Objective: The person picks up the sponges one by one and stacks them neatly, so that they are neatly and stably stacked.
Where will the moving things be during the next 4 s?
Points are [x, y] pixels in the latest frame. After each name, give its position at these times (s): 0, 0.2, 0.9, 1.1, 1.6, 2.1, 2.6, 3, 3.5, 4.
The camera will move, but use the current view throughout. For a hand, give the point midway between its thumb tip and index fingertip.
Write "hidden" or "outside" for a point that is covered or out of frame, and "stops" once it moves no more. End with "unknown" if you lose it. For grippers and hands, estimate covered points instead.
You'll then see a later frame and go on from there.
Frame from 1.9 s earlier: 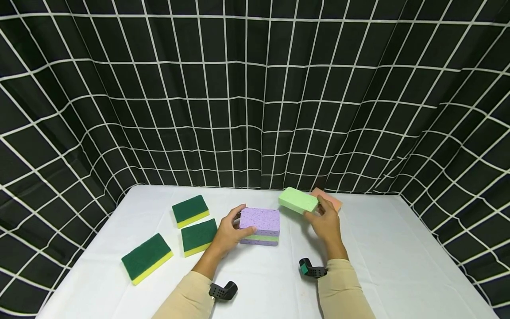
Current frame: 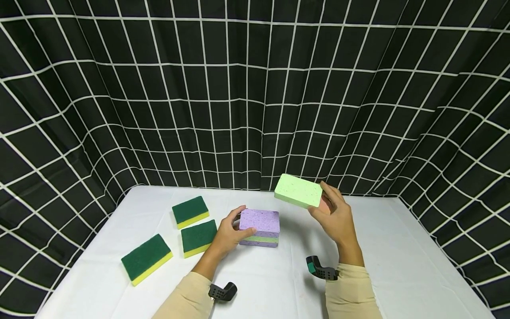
light green sponge: [298, 191] [296, 191] [289, 194] [285, 195] [280, 197] [273, 201] [264, 206] [261, 209] [259, 212] [259, 214]
right hand: [321, 195] [319, 195] [312, 196] [309, 197] [303, 198] [296, 202] [287, 205] [283, 207] [280, 210] [279, 212]

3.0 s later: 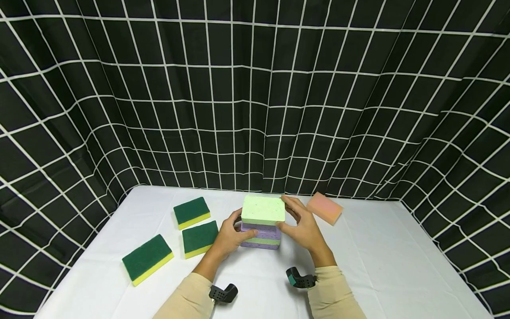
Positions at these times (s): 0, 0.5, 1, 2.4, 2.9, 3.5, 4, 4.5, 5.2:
right hand: [285, 209] [282, 212] [281, 214] [282, 217] [282, 218] [281, 217] [281, 217] [283, 215] [294, 205]

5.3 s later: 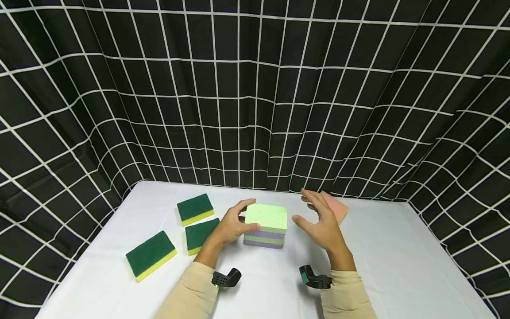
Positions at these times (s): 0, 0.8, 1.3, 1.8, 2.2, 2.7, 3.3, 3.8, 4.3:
right hand: [302, 204] [342, 187] [347, 189] [348, 198] [345, 208] [345, 212] [347, 213] [348, 213] [352, 214]

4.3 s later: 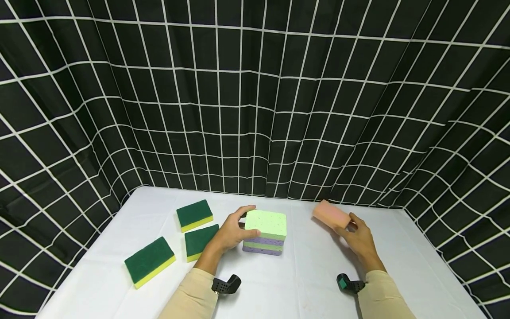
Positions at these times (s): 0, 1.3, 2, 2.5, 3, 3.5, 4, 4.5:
orange-pink sponge: [331, 216] [338, 215] [334, 210] [328, 208] [316, 208] [302, 206] [287, 204] [276, 207]
right hand: [350, 220] [356, 218] [353, 214] [348, 213] [338, 212] [323, 210] [308, 206] [296, 208]

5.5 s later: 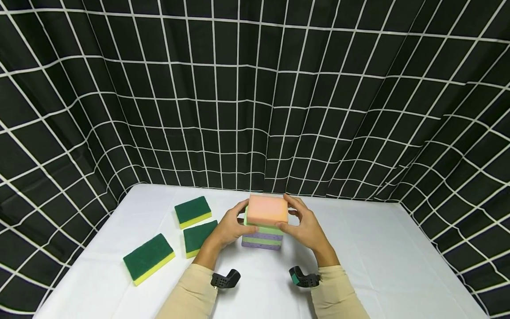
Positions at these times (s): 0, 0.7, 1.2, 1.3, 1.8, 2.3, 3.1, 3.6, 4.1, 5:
left hand: [261, 213] [260, 213] [259, 213] [260, 213] [258, 213] [258, 212] [249, 197] [227, 194] [187, 205] [145, 228]

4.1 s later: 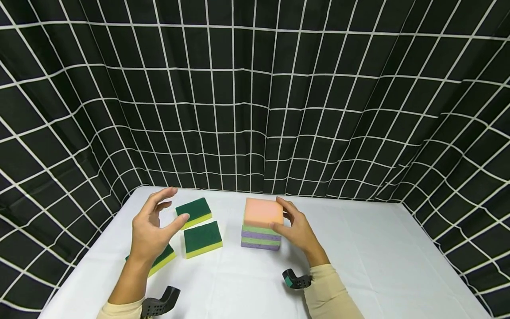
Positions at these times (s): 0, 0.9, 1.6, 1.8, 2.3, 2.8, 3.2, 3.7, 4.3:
dark green and yellow scouring sponge: [162, 258] [162, 258] [162, 258] [162, 258] [162, 258] [148, 258] [146, 252] [147, 246] [166, 236]
left hand: [184, 205] [145, 228] [138, 242] [138, 248] [142, 258] [141, 262] [140, 255] [140, 250] [156, 238]

